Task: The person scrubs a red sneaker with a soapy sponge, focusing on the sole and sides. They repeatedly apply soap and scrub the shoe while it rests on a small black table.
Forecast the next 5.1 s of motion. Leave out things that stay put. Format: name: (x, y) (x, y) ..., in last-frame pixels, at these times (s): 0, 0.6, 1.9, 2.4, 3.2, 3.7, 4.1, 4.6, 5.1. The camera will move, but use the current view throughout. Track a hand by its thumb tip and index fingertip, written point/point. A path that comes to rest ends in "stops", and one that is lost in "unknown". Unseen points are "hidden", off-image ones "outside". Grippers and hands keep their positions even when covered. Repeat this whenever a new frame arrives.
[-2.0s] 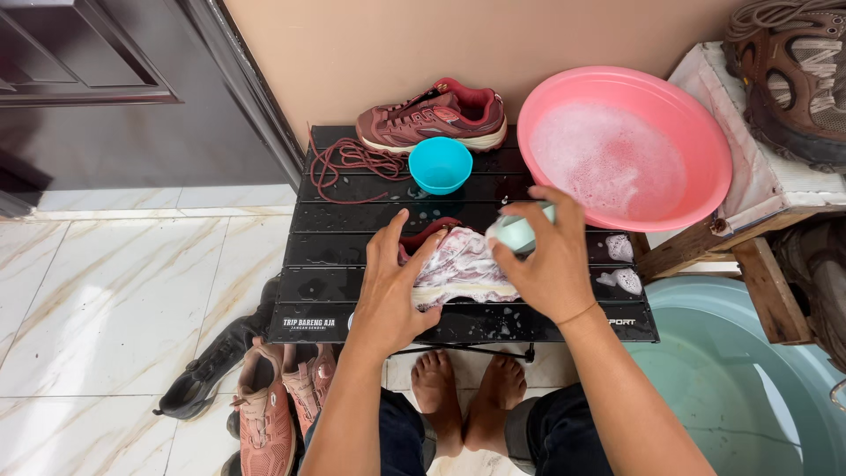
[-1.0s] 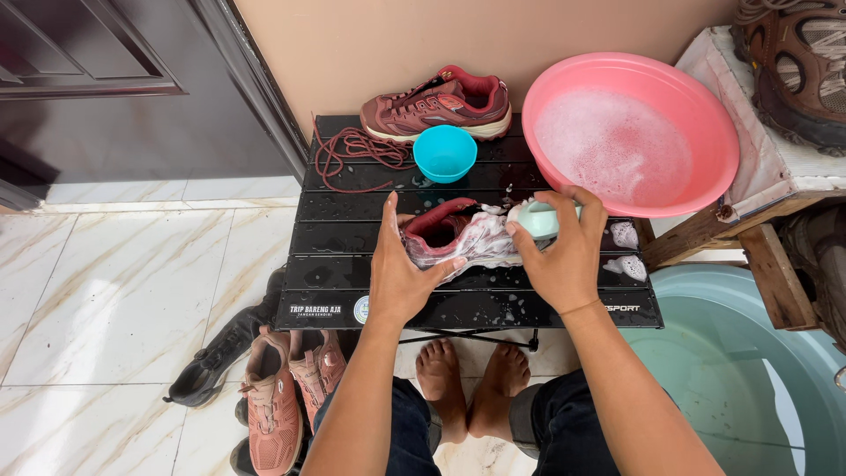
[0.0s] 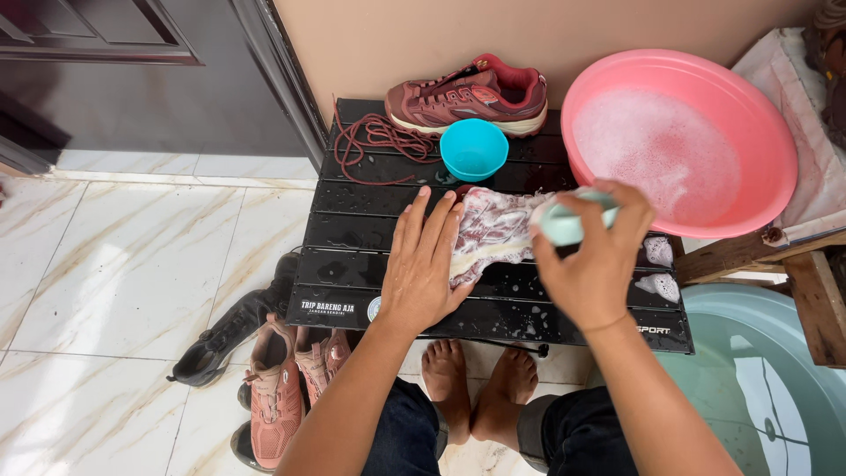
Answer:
soapy red sneaker: (502, 230) (503, 229) (516, 231) (512, 237) (510, 246) (514, 244) (518, 235) stops
mint green scrub brush: (568, 219) (533, 241) (488, 270) (523, 245) (575, 232) (584, 228) (511, 276) (528, 254) (550, 233)
left hand: (478, 274)/(462, 207) (469, 276)/(467, 210) (463, 281)/(471, 221) (463, 283)/(476, 225) (471, 283)/(497, 219) (474, 286)/(493, 220) (475, 279)/(491, 213) (477, 285)/(492, 218) (477, 279)/(483, 206)
right hand: (541, 231)/(562, 207) (507, 247)/(522, 229) (464, 281)/(465, 264) (499, 250)/(506, 232) (549, 248)/(559, 221) (556, 240)/(569, 214) (497, 293)/(487, 283) (515, 273)/(513, 242) (528, 249)/(542, 203)

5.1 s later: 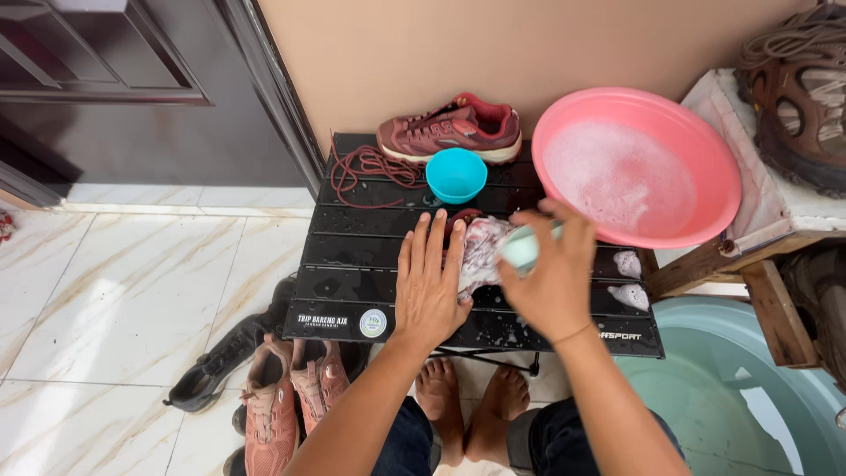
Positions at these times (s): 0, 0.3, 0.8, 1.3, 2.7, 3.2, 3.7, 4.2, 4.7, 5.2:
soapy red sneaker: (494, 247) (499, 247) (498, 256) (482, 273) (497, 269) (476, 255) (480, 259) stops
mint green scrub brush: (525, 247) (496, 261) (501, 262) (518, 281) (533, 287) (518, 270) (525, 269) (546, 258) (563, 248) (543, 263)
left hand: (462, 294)/(464, 224) (462, 296)/(463, 235) (456, 298)/(469, 239) (458, 292)/(466, 245) (474, 268)/(485, 230) (457, 259)/(473, 226) stops
right hand: (506, 263)/(516, 220) (479, 275)/(485, 247) (484, 279)/(488, 247) (501, 297)/(500, 270) (519, 299)/(521, 274) (498, 282)/(501, 255) (506, 283)/(514, 256) (525, 270)/(539, 241) (541, 253)/(556, 230) (521, 265)/(546, 250)

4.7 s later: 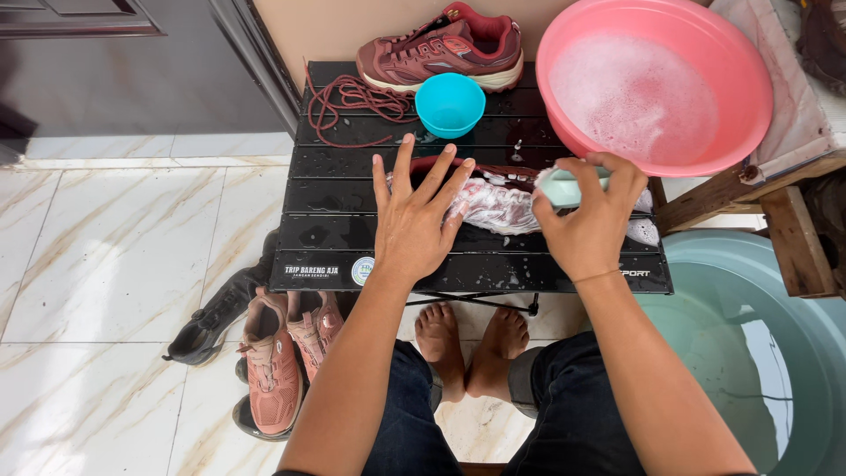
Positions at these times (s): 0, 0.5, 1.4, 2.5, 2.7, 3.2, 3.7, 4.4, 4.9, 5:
soapy red sneaker: (486, 200) (480, 202) (456, 199) (451, 192) (454, 190) (449, 185) (456, 187) stops
mint green scrub brush: (568, 186) (547, 204) (544, 199) (499, 205) (494, 227) (486, 228) (543, 176) (510, 202) (490, 199) (512, 186)
left hand: (461, 204)/(472, 162) (458, 203)/(470, 165) (430, 203)/(437, 163) (432, 197)/(437, 159) (433, 197)/(438, 159) (431, 203)/(438, 162) (435, 210)/(435, 163) (434, 192)/(435, 156) (442, 207)/(447, 162) (444, 222)/(451, 173)
right hand: (544, 193)/(561, 166) (522, 207)/(550, 189) (519, 200)/(553, 174) (483, 219)/(494, 205) (478, 243)/(487, 235) (474, 243)/(481, 245) (545, 175)/(556, 185) (489, 212)/(498, 196) (466, 213)/(477, 183) (490, 195)/(506, 164)

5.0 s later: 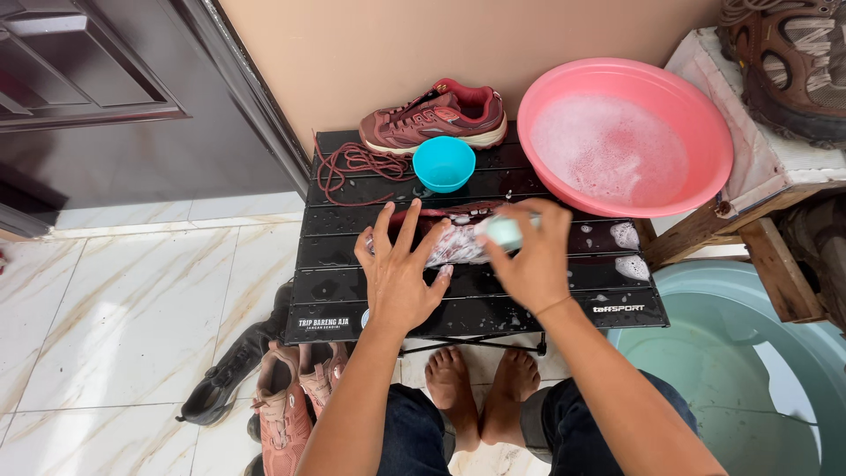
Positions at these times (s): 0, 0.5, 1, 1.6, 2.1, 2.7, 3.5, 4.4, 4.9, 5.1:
soapy red sneaker: (453, 235) (453, 237) (456, 233) (450, 238) (446, 236) (454, 236) (456, 237) (455, 236) (443, 251) (444, 254)
mint green scrub brush: (505, 231) (504, 228) (496, 233) (479, 240) (478, 237) (514, 226) (508, 228) (549, 236) (565, 241) (559, 241)
left hand: (444, 268)/(448, 223) (435, 271)/(447, 235) (434, 270)/(447, 234) (433, 271)/(445, 236) (435, 269)/(443, 236) (434, 269)/(444, 238) (435, 267)/(446, 239) (418, 268)/(436, 210) (408, 281)/(409, 221) (426, 285)/(425, 196)
right hand: (486, 240)/(497, 212) (484, 239)/(500, 213) (473, 243)/(487, 222) (455, 251)/(471, 226) (453, 244)/(471, 222) (485, 242)/(501, 218) (493, 238)/(503, 212) (530, 232)/(548, 213) (545, 237)/(559, 216) (538, 236)/(555, 217)

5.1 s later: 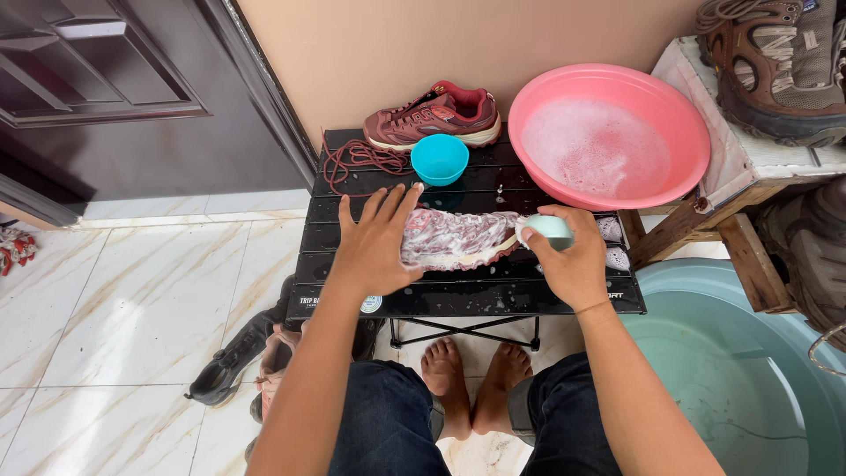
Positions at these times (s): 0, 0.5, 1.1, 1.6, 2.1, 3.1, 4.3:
mint green scrub brush: (545, 231) (523, 230) (518, 225) (513, 223) (493, 235) (502, 240) (510, 226)
left hand: (419, 269)/(419, 186) (446, 258)/(421, 177) (441, 260)/(422, 177) (441, 254)/(429, 192) (441, 253)/(430, 195) (436, 254)/(430, 195) (440, 259)/(438, 202)
right hand: (524, 226)/(542, 209) (504, 237)/(519, 212) (499, 234)/(512, 213) (496, 234)/(504, 212) (479, 246)/(480, 225) (483, 250)/(486, 232) (494, 233)/(503, 214)

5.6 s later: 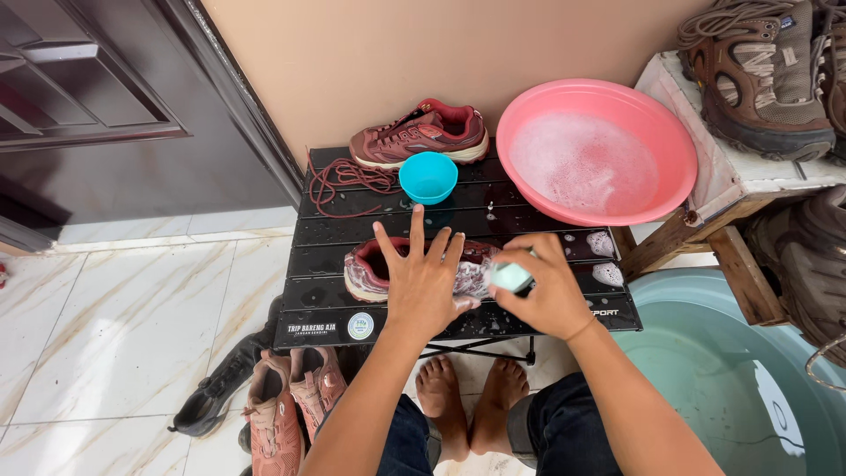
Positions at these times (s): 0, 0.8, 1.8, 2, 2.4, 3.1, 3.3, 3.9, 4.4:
mint green scrub brush: (509, 275) (520, 252) (471, 288) (476, 274) (478, 258) (442, 294) (443, 303) (464, 286) (497, 257)
left hand: (473, 302)/(461, 238) (424, 297)/(419, 232) (422, 294)/(438, 241) (421, 295)/(439, 242) (422, 295)/(439, 240) (410, 295)/(439, 241) stops
right hand: (492, 286)/(491, 262) (510, 260)/(514, 238) (459, 301)/(456, 289) (467, 283)/(464, 265) (467, 264)/(465, 245) (429, 309)/(426, 286) (425, 317)/(424, 293) (452, 297)/(451, 278) (486, 264)/(489, 244)

